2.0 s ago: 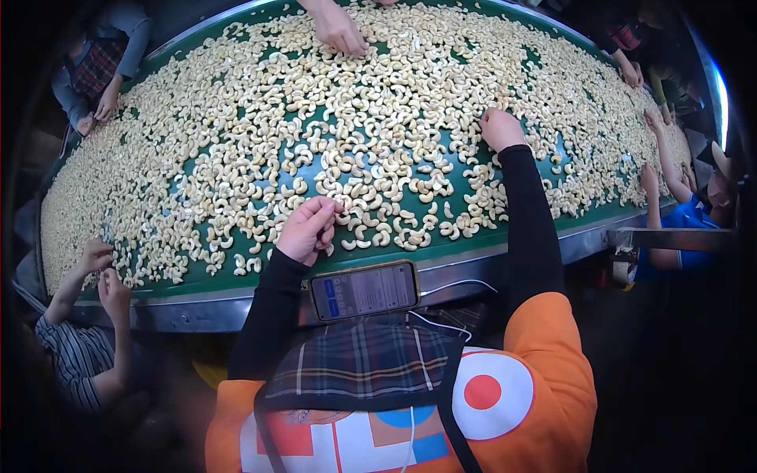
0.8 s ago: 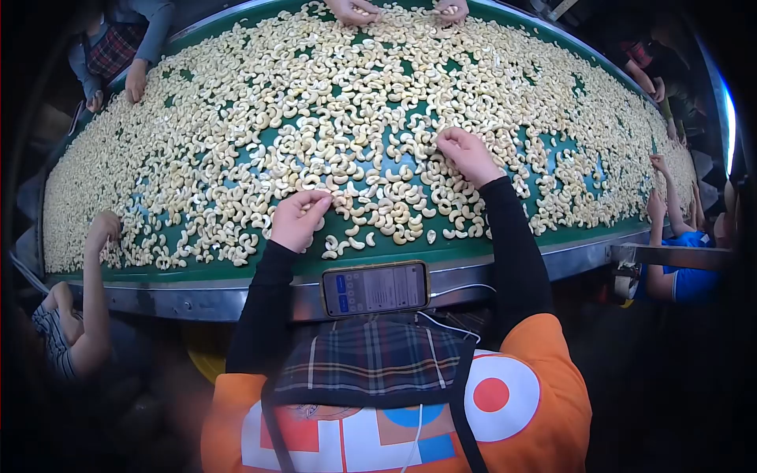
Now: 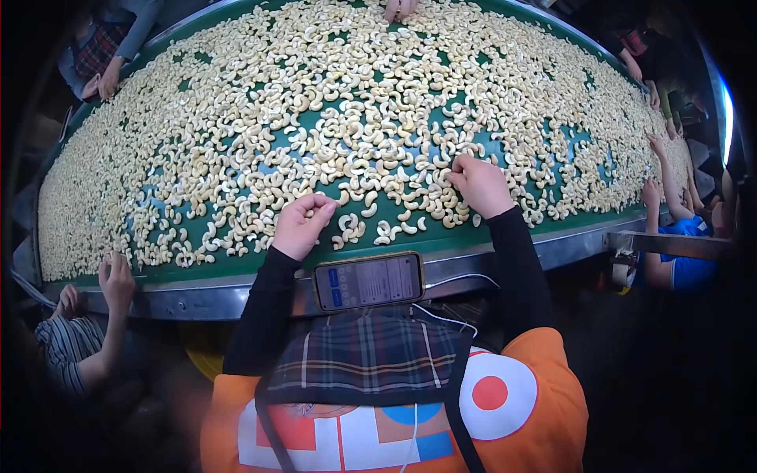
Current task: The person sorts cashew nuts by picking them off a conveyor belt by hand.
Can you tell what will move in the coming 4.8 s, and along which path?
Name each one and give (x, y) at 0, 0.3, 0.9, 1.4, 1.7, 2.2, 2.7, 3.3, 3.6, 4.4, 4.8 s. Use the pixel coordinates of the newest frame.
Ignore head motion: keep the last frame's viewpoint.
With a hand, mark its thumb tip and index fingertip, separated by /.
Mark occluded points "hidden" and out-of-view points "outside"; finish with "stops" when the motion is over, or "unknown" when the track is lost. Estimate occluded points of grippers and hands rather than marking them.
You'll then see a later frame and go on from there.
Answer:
handful of cashew nuts: hidden hidden hidden hidden hidden hidden hidden (141, 246) (132, 252) (113, 250) (112, 242)
left hand: (332, 207)/(335, 207) (317, 208)/(322, 209) (263, 220)/(269, 222) (231, 225)/(236, 225) (210, 208)/(209, 200) (200, 215)/(210, 215) (186, 174)/(190, 172) (144, 225)/(149, 227) (132, 229)/(138, 234) (112, 231)/(117, 234) (111, 228)/(114, 232)
right hand: (450, 169)/(455, 169) (444, 153)/(439, 159) (378, 147)/(384, 147) (323, 144)/(331, 148) (315, 161)/(325, 158) (229, 172)/(238, 167) (194, 201)/(203, 198) (205, 156)/(212, 160) (192, 178)/(199, 171) (157, 194)/(165, 196) (163, 189)/(170, 185)

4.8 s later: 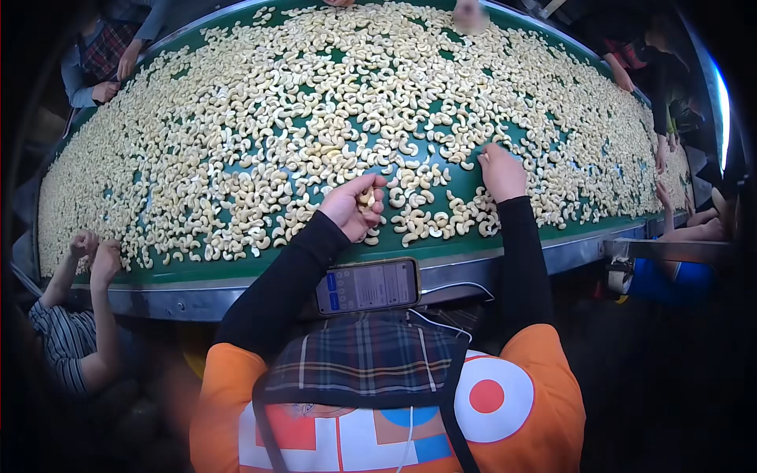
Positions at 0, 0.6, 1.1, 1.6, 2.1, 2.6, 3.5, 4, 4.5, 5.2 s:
handful of cashew nuts: (367, 199) (294, 218) (276, 197) (125, 326) hidden hidden hidden hidden hidden hidden
left hand: (371, 177)/(380, 184) (294, 193)/(302, 202) (276, 171)/(292, 170) (120, 309)/(127, 315) (144, 247)/(145, 243) (184, 244)/(182, 238) (159, 207)/(159, 202) (136, 225)/(143, 224) (112, 240)/(108, 227) (101, 258)/(100, 243)
right hand: (484, 152)/(488, 150) (475, 125)/(477, 126) (278, 171)/(270, 169) (278, 194)/(282, 191) (264, 214)/(269, 210) (230, 230)/(228, 226) (174, 204)/(175, 199) (152, 223)/(152, 216) (152, 238)/(151, 231) (115, 252)/(113, 245)

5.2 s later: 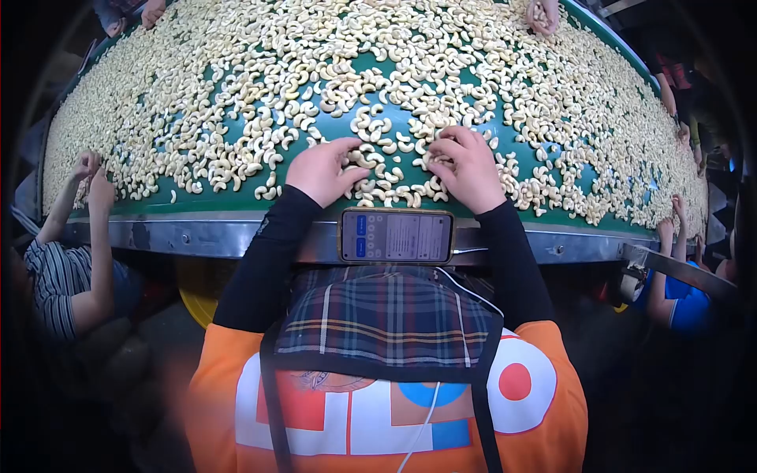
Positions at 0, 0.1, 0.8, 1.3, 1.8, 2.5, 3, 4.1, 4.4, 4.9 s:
handful of cashew nuts: hidden hidden hidden hidden hidden hidden hidden (124, 181) (117, 184) (106, 174)
left hand: (357, 164)/(354, 137) (356, 148)/(348, 123) (288, 132)/(297, 127) (312, 111)/(308, 107) (316, 113)/(311, 105) (214, 99)/(210, 89) (170, 149)/(179, 154) (125, 161)/(128, 164) (117, 163)/(121, 168) (103, 153)/(108, 156)
right hand: (436, 164)/(438, 151) (438, 170)/(440, 158) (395, 159)/(400, 148) (340, 103)/(341, 94) (322, 127)/(324, 119) (240, 161)/(245, 155) (256, 63)/(261, 62) (157, 125)/(163, 121) (174, 81)/(180, 79) (127, 145)/(130, 134)

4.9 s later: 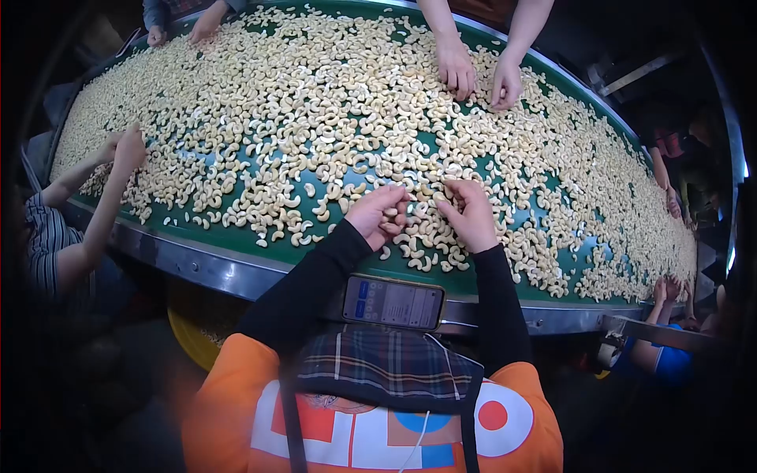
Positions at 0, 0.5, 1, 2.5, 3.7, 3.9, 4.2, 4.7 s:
handful of cashew nuts: (389, 218) (349, 219) (311, 221) hidden hidden hidden hidden hidden
left hand: (394, 186)/(407, 196) (363, 163)/(362, 170) (325, 185)/(334, 195) (216, 176)/(219, 173) (158, 185)/(162, 189) (148, 196)/(153, 193) (155, 161)/(159, 155) (123, 187)/(125, 183)
right hand: (441, 198)/(448, 187) (400, 198)/(404, 190) (350, 200)/(357, 191) (259, 205)/(264, 199) (167, 228)/(165, 211) (170, 216)/(176, 203) (163, 196)/(168, 187) (115, 213)/(118, 202)

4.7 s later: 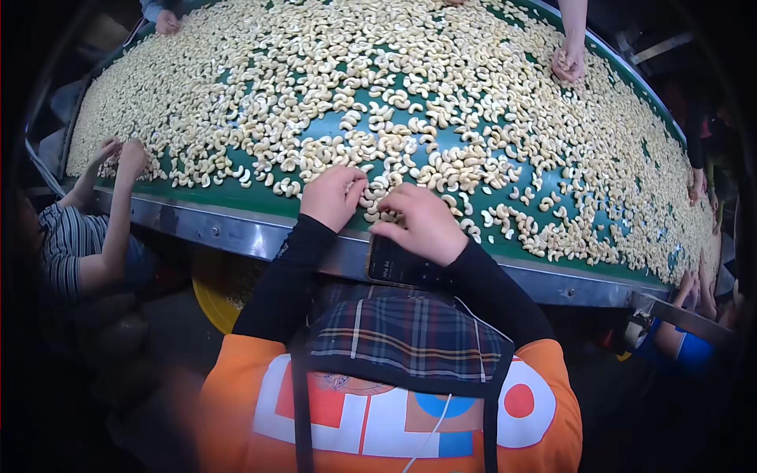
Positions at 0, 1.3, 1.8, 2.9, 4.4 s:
handful of cashew nuts: hidden hidden hidden (208, 137) (142, 165)
left hand: (363, 181)/(361, 174) (351, 166)/(347, 161) (256, 126)/(255, 132) (216, 121)/(224, 125) (144, 145)/(148, 153)
right hand: (381, 229)/(385, 209) (368, 144)/(375, 140) (347, 144)/(353, 130) (271, 153)/(272, 144) (201, 128)/(209, 128)

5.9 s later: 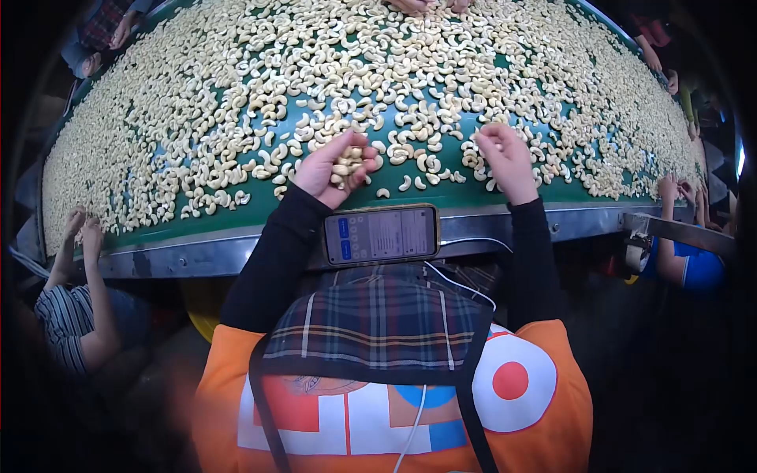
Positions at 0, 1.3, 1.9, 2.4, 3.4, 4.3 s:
left hand: (346, 130)/(363, 140) (216, 161)/(214, 154) (253, 127)/(250, 124) (176, 166)/(173, 162) (146, 210)/(144, 201) (126, 165)/(125, 161)
right hand: (478, 136)/(479, 135) (329, 170)/(331, 153) (277, 128)/(278, 120) (250, 155)/(253, 148) (174, 195)/(170, 188) (150, 184)/(148, 179)

